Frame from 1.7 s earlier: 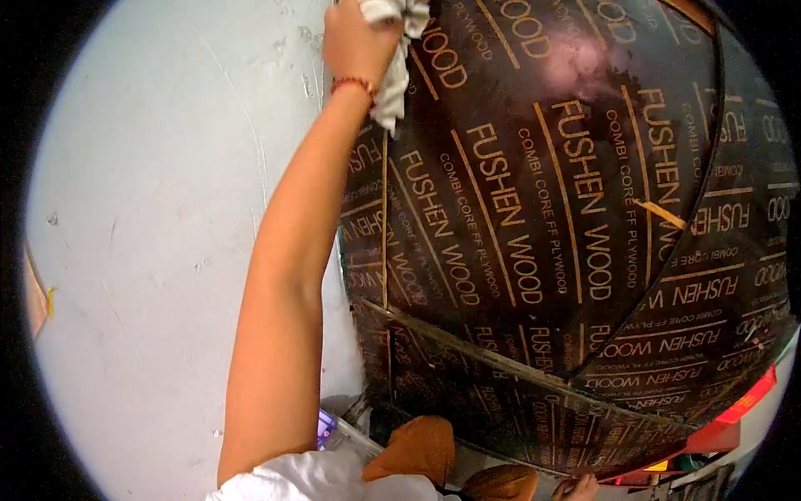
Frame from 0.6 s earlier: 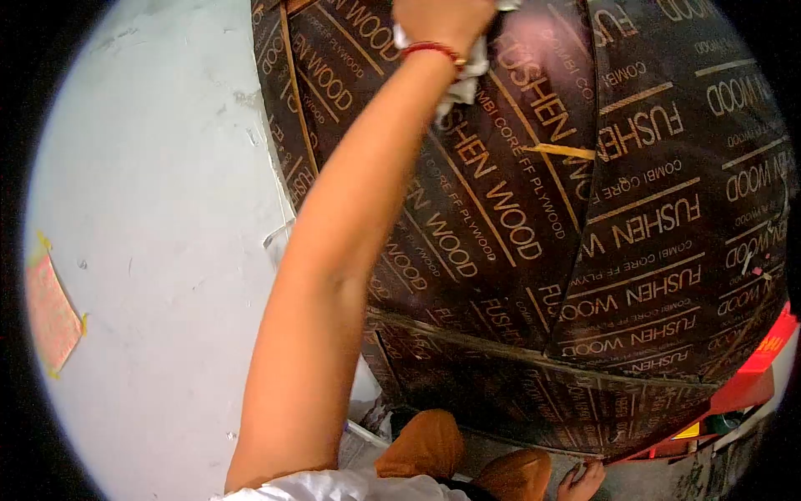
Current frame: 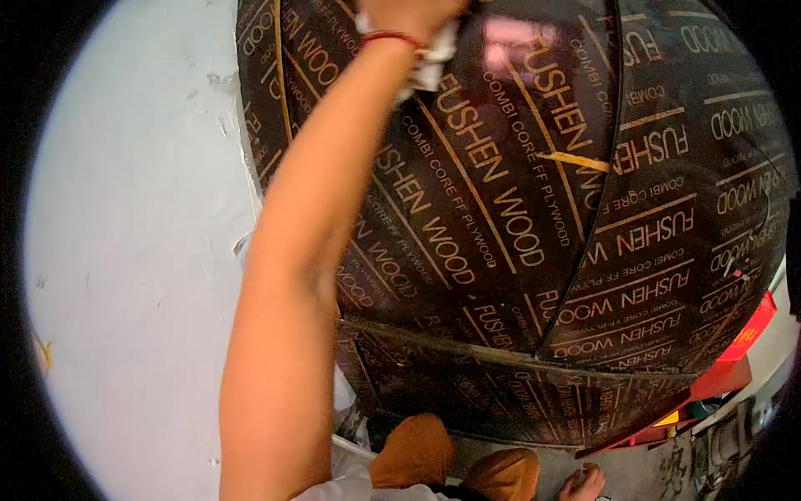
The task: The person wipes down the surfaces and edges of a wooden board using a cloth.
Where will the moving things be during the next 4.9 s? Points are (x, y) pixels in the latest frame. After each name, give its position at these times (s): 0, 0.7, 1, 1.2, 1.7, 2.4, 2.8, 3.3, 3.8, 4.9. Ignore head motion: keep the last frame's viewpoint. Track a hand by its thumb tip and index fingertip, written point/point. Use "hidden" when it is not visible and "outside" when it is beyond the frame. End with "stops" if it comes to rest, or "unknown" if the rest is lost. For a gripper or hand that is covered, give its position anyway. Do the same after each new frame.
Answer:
white cloth: (428, 44) (513, 67) (586, 120) (539, 120) (363, 149) (537, 246) (359, 217) (508, 295) (502, 312) (529, 333)
left hand: outside (545, 74)/(527, 37) (598, 161)/(603, 128) (541, 155)/(548, 127) (388, 168)/(367, 141) (533, 266)/(541, 254) (368, 243)/(362, 220) (494, 312)/(498, 301) (490, 326)/(494, 320) (517, 350)/(527, 337)
right hand: (575, 474)/(590, 466) (563, 456)/(573, 450) (565, 469)/(576, 453) (565, 479)/(575, 468) (551, 464)/(560, 454) (569, 485)/(577, 474) (551, 472)/(560, 460) (548, 466)/(554, 456) (559, 481)/(568, 469) (554, 478)/(561, 467)

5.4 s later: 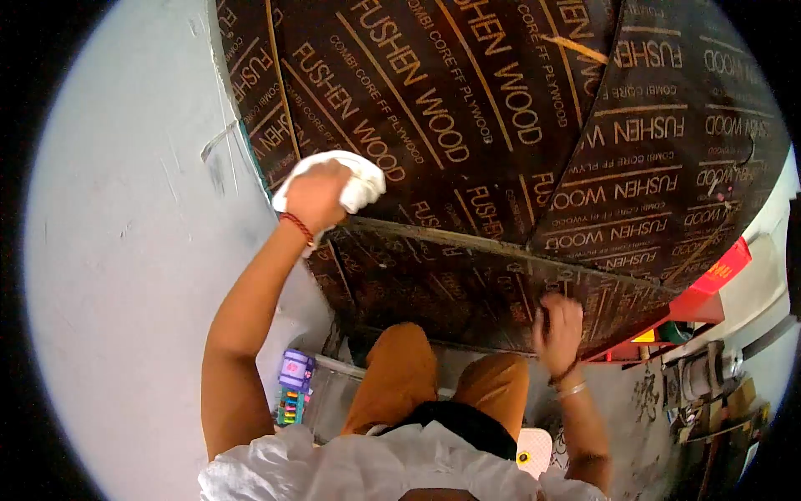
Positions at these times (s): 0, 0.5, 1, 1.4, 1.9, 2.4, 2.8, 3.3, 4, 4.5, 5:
white cloth: (338, 184) (354, 61) outside outside outside outside outside (562, 20) (562, 24) outside outside
left hand: (343, 200)/(347, 181) (359, 81)/(353, 49) outside outside unknown
right hand: (542, 316)/(546, 302) (491, 236)/(500, 202) (491, 236)/(497, 204) (493, 237)/(497, 205) stops

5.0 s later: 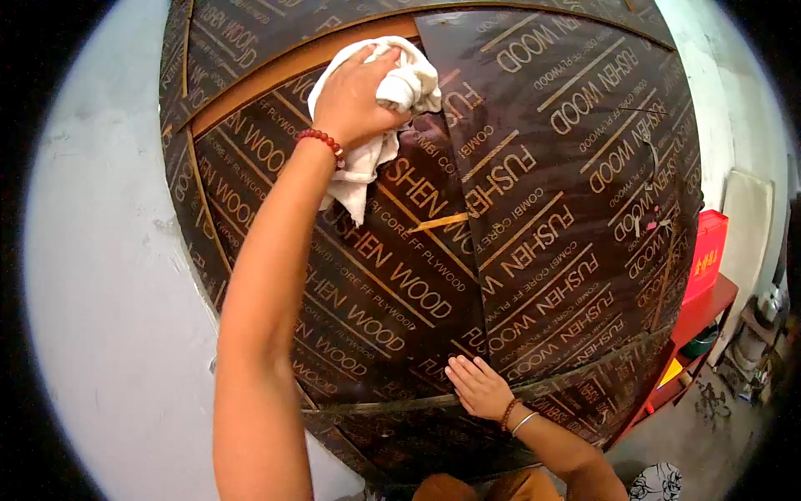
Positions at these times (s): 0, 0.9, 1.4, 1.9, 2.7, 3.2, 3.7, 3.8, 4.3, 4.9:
white cloth: (382, 100) (395, 112) (395, 111) (293, 147) (244, 242) (317, 295) (414, 283) (415, 309) (436, 254) (430, 229)
left hand: (402, 112)/(402, 57) (416, 131)/(420, 78) (419, 121)/(421, 66) (311, 130)/(281, 94) (255, 228)/(226, 216) (330, 313)/(317, 275) (416, 304)/(426, 278) (415, 327)/(429, 311) (430, 285)/(448, 248) (435, 254)/(448, 222)

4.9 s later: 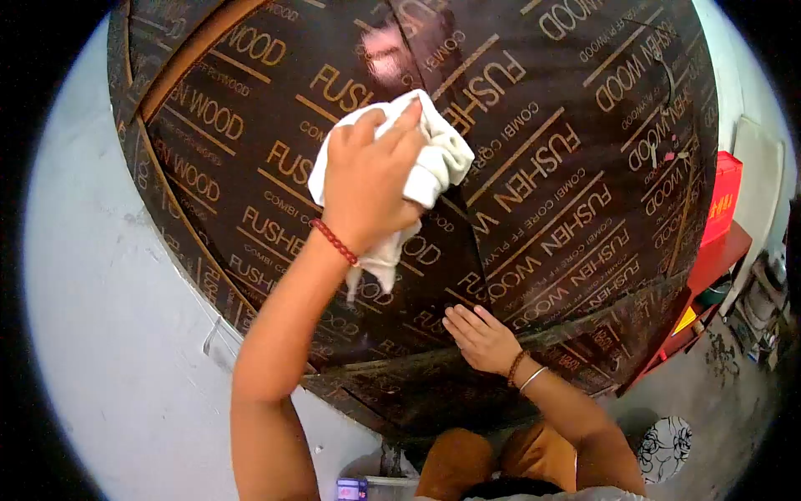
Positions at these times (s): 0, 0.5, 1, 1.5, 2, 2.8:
white cloth: (400, 163) (424, 278) (447, 303) (304, 255) (321, 307) (313, 257)
left hand: (410, 192)/(420, 151) (417, 297)/(431, 280) (451, 317)/(459, 306) (316, 275)/(306, 248) (323, 308)/(317, 288) (325, 269)/(306, 237)
right hand: (464, 343)/(447, 320) (465, 344)/(452, 325) (465, 345)/(463, 335) (468, 345)/(475, 347) stops

